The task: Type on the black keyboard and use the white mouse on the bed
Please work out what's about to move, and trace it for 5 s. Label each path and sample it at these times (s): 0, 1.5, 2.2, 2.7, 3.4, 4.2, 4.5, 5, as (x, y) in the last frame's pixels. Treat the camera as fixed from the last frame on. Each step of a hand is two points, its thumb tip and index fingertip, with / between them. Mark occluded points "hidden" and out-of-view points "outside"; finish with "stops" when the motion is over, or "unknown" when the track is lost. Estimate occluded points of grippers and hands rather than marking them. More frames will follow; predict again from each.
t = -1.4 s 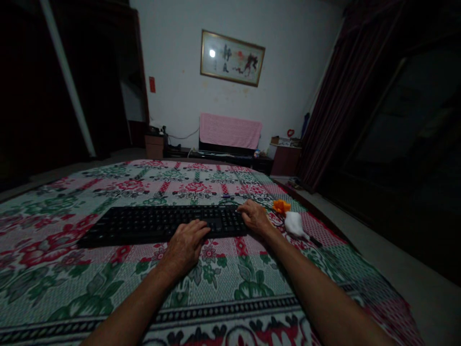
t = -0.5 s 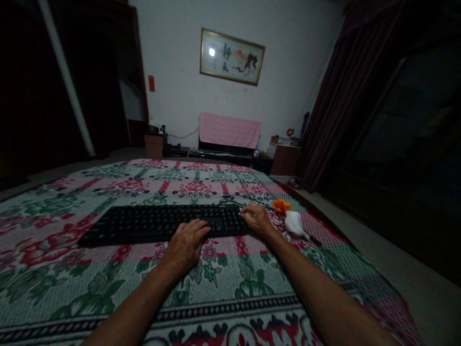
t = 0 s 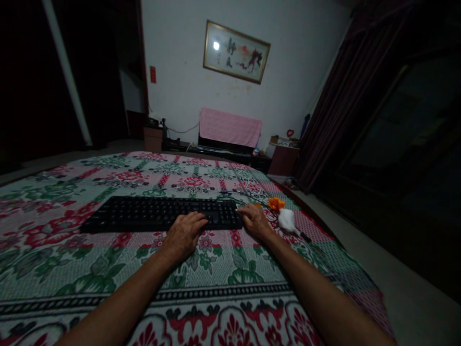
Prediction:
small white wipe: (238, 211) (239, 215) (235, 213) (238, 216) (238, 215) (240, 221) stops

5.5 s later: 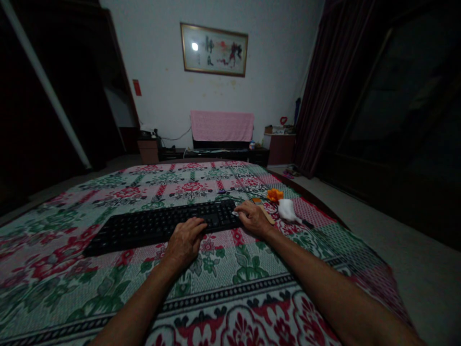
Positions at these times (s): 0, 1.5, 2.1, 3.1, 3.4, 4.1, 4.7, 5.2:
small white wipe: (236, 212) (233, 209) (233, 203) (223, 197) (224, 197) (231, 196) (230, 198) (233, 199)
right hand: (242, 212)/(235, 212) (236, 212)/(233, 211) (237, 204)/(232, 201) (228, 200)/(221, 202) (230, 200)/(224, 202) (236, 199)/(229, 199) stops

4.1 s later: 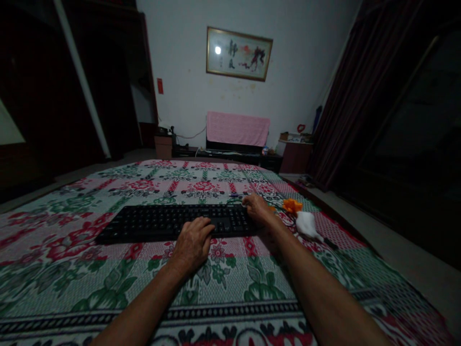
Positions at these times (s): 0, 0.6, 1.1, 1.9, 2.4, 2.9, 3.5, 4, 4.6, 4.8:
small white wipe: (244, 201) (243, 204) (246, 205) (250, 211) (250, 211) (250, 212) (249, 212) (250, 213) (249, 213) (251, 217)
right hand: (249, 205)/(242, 205) (251, 206)/(242, 205) (252, 206)/(244, 207) (255, 213)/(248, 213) (256, 214)/(248, 212) (256, 214)/(248, 212) (255, 214)/(248, 212) (256, 214)/(248, 213) (255, 217)/(249, 216) (257, 221)/(250, 218)

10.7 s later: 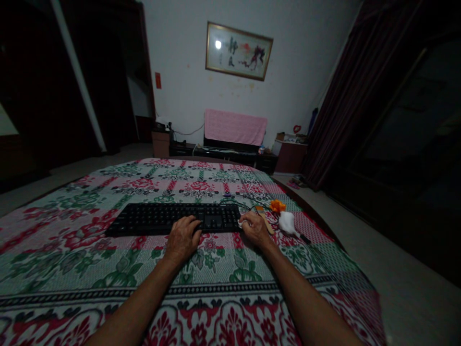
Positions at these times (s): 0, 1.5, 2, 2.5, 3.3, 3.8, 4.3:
small white wipe: (241, 223) (241, 221) (241, 225) (235, 225) (225, 227) (230, 226) (240, 222)
right hand: (246, 223)/(240, 224) (245, 223)/(239, 221) (246, 227)/(240, 226) (238, 229)/(233, 227) (229, 232)/(224, 232) (235, 230)/(229, 228) (244, 225)/(238, 223)

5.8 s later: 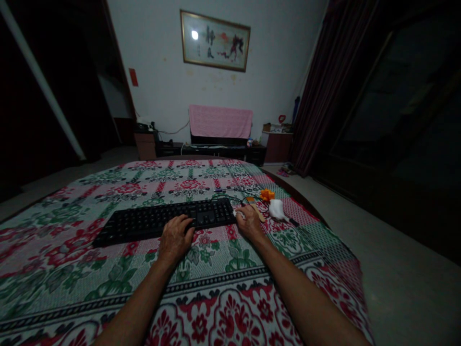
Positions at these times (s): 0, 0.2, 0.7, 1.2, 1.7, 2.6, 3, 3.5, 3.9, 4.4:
small white wipe: (236, 212) (233, 211) (233, 211) (226, 213) (225, 214) (225, 208) (224, 200) (224, 202) (225, 205) (230, 206)
right hand: (239, 213)/(235, 212) (237, 212)/(231, 210) (238, 210)/(233, 210) (230, 215)/(224, 215) (229, 215)/(224, 214) (228, 208)/(225, 208) (226, 198)/(224, 199) (227, 201)/(224, 203) (229, 206)/(226, 207) (235, 205)/(230, 205)

